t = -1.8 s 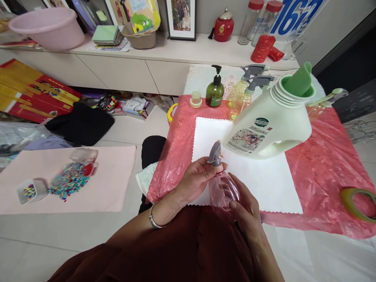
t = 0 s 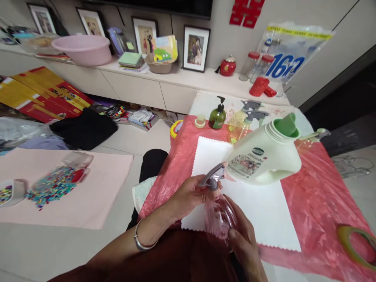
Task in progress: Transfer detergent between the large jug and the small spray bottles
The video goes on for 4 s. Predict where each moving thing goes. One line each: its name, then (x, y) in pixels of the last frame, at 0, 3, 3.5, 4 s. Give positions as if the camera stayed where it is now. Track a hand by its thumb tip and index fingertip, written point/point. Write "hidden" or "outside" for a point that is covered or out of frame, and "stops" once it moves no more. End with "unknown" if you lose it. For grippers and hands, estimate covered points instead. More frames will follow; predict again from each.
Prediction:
clear pink spray bottle: (220, 219) (218, 128) stops
grey spray head with pink trigger: (213, 176) (226, 109) stops
grey spray head with pale yellow trigger and tube: (320, 134) (320, 134) (325, 136) (329, 138)
left hand: (221, 195)/(220, 188) (207, 159)/(210, 151) (209, 179)/(211, 171) (208, 178)/(211, 171)
right hand: (230, 229)/(226, 196) (298, 192)/(301, 186) unknown

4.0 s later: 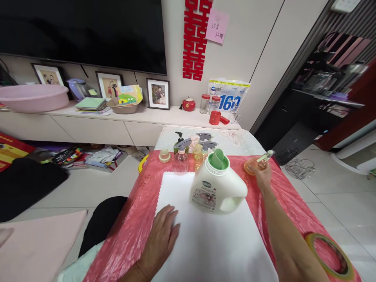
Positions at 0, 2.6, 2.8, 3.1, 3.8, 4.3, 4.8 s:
clear yellow spray bottle: (253, 166) hidden (248, 249) (265, 197) (245, 165) (241, 164) (241, 162)
grey spray head with pale yellow trigger and tube: (267, 155) (116, 211) (145, 219) (148, 226) stops
left hand: (176, 223)/(178, 212) (134, 218)/(146, 200) (161, 223)/(169, 212) (162, 235)/(171, 222) stops

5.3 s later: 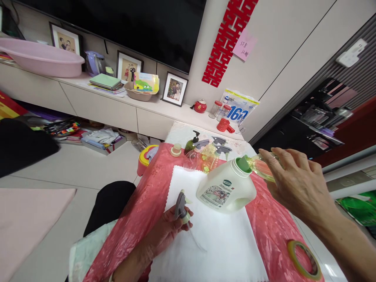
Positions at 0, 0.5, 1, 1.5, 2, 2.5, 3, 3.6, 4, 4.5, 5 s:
clear yellow spray bottle: (265, 168) (264, 167) (265, 165) (264, 164) (264, 163) (264, 161) (264, 160) (265, 160) (270, 221) (223, 245) (208, 249)
grey spray head with pale yellow trigger and tube: (181, 207) (181, 207) (181, 207) (181, 207) (181, 207) (181, 207) (181, 208) (181, 207) (175, 199) (168, 195) (182, 209)
left hand: (183, 220)/(187, 212) (184, 220)/(187, 212) (183, 221)/(187, 212) (183, 221)/(187, 212) (183, 221)/(186, 213) (184, 221)/(187, 213) (183, 221)/(186, 213) (182, 222)/(186, 213) (178, 209)/(180, 201) (174, 204)/(171, 202) (191, 225)/(189, 211)
right hand: (276, 172)/(263, 152) (276, 171)/(262, 152) (277, 172)/(261, 153) (275, 171)/(260, 153) (278, 169)/(259, 153) (282, 168)/(258, 152) (275, 162)/(257, 152) (278, 165)/(260, 153) (266, 227)/(268, 194) (225, 252)/(224, 226) (202, 263)/(212, 225)

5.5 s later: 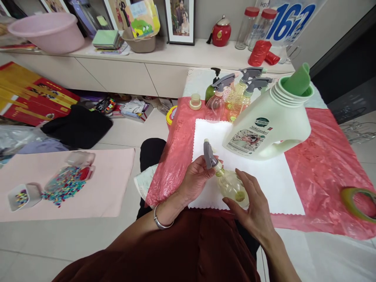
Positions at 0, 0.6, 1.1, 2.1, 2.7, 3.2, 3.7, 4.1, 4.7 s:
clear yellow spray bottle: (232, 187) (232, 188) (231, 189) (228, 191) (227, 194) (228, 195) (225, 194) stops
left hand: (218, 169)/(217, 159) (217, 168)/(218, 161) (217, 170)/(220, 162) (214, 171)/(219, 163) (215, 172)/(218, 164) (214, 172)/(219, 163) (214, 171)/(215, 163) (212, 169)/(214, 168) (212, 170)/(217, 165)
right hand: (227, 194)/(237, 170) (227, 195)/(236, 172) (227, 194)/(236, 172) (224, 195)/(234, 173) (227, 196)/(231, 174) (233, 196)/(230, 176) (228, 194)/(228, 174) stops

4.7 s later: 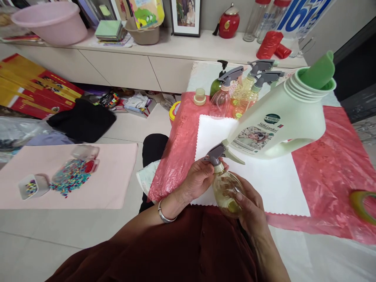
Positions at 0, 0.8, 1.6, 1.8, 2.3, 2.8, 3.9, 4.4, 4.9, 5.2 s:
clear yellow spray bottle: (228, 193) (227, 195) (225, 195) (225, 194) (226, 195) (226, 196) (215, 124) stops
grey spray head with pale yellow trigger and tube: (217, 154) (218, 154) (213, 153) (215, 152) (214, 153) (214, 153) (219, 106) (225, 105) stops
left hand: (216, 168)/(222, 163) (218, 170)/(222, 163) (215, 169)/(221, 162) (213, 165)/(222, 162) (218, 170)/(223, 161) (221, 173)/(219, 162) (221, 116)/(219, 109) (223, 121)/(219, 111) (207, 139)/(204, 129) (207, 175)/(210, 169)
right hand: (235, 193)/(230, 174) (239, 191)/(227, 177) (238, 191)/(225, 176) (237, 190)/(226, 174) (239, 191)/(227, 177) (239, 193)/(227, 176) (246, 191)/(243, 176) unknown

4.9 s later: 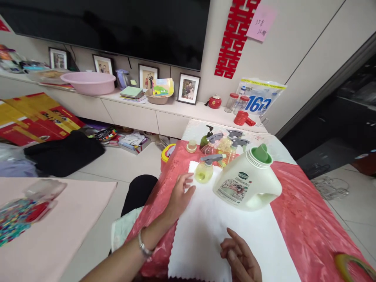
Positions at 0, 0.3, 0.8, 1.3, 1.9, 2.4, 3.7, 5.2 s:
left hand: (196, 186)/(194, 176) (193, 228)/(196, 220) (187, 232)/(192, 228) (192, 222)/(196, 229) (201, 221)/(199, 252) (199, 206)/(193, 240) (198, 210)/(192, 241) (201, 211)/(195, 243)
right hand: (232, 249)/(229, 232) (216, 247)/(212, 236) (201, 243)/(197, 243) (207, 239)/(201, 241) (261, 279)/(226, 267) (227, 220)/(221, 249) (226, 223)/(218, 253) (224, 221)/(217, 251)

